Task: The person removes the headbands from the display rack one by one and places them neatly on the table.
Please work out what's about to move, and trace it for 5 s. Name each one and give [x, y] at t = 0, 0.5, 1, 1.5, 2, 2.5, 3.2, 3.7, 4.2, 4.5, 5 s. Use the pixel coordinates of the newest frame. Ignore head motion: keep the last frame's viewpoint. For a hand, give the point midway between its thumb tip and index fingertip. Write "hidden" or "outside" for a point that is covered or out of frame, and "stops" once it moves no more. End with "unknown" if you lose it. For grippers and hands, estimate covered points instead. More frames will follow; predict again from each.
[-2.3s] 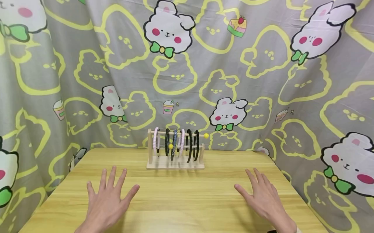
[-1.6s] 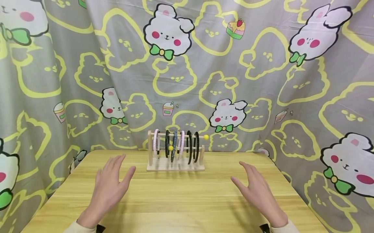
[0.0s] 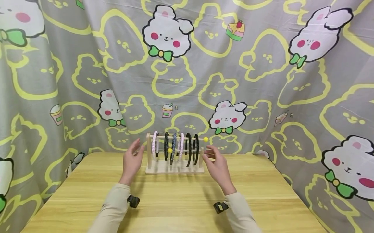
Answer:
thin black toothed headband: [196, 148] [196, 148] [196, 147] [197, 148] [201, 144] [204, 143] [209, 138] [217, 138] [225, 147] [224, 149] [219, 152]
left hand: [141, 142] [145, 147] [148, 150] stops
right hand: [204, 151] [199, 149] [198, 148] [200, 146] [208, 144] [211, 144] [217, 140] [223, 139] [226, 143] [225, 146] [220, 156]

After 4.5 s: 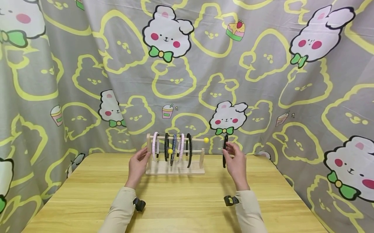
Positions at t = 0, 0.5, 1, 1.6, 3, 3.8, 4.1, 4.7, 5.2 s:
thin black toothed headband: [225, 150] [219, 153] [220, 158] [217, 164] [215, 167] stops
right hand: [225, 147] [221, 157] [218, 165] [215, 172] [212, 176] [210, 156] [206, 150] [192, 149] [191, 150]

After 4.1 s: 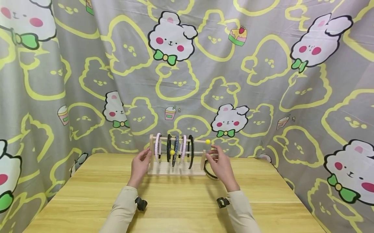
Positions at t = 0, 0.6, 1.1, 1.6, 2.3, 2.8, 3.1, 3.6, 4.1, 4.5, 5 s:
wide black toothed headband: [192, 151] [192, 151] [192, 150] [194, 150] [196, 145] [204, 143] [209, 142] [218, 142] [233, 146] [238, 150] [238, 156]
right hand: [208, 151] [194, 150] [193, 151] [194, 151] [202, 147] [211, 145] [217, 145] [223, 145] [237, 150] [239, 155] [240, 163]

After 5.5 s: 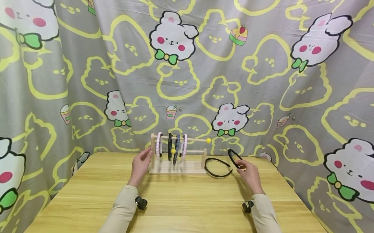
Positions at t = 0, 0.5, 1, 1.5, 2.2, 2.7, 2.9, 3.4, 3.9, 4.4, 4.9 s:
wide black toothed headband: [237, 159] [234, 165] [235, 167] [236, 168] [237, 169] [238, 169] stops
right hand: [238, 167] [236, 174] [236, 178] [237, 179] [238, 179] [236, 173] [234, 167] [228, 155] [215, 148] [196, 150] [185, 152]

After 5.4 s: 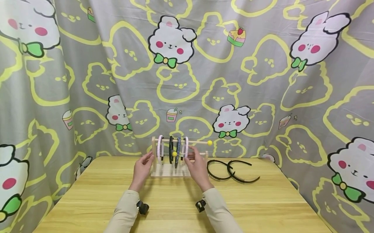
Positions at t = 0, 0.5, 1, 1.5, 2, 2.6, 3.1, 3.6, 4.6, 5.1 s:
pale pink headband: [186, 148] [190, 148] [196, 145] [204, 144] [211, 143] [225, 142] [248, 143] [254, 149] [262, 165] [263, 170]
right hand: [186, 153] [192, 152] [199, 150] [210, 148] [219, 146] [233, 145] [255, 147] [262, 156] [267, 174] [270, 177]

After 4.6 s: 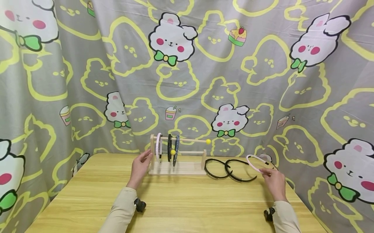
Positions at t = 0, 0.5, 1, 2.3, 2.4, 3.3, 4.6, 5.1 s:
pale pink headband: [259, 164] [261, 169] [261, 171] stops
right hand: [264, 173] [267, 177] [267, 179] [261, 169] [258, 166] [226, 148] [178, 148] [176, 149]

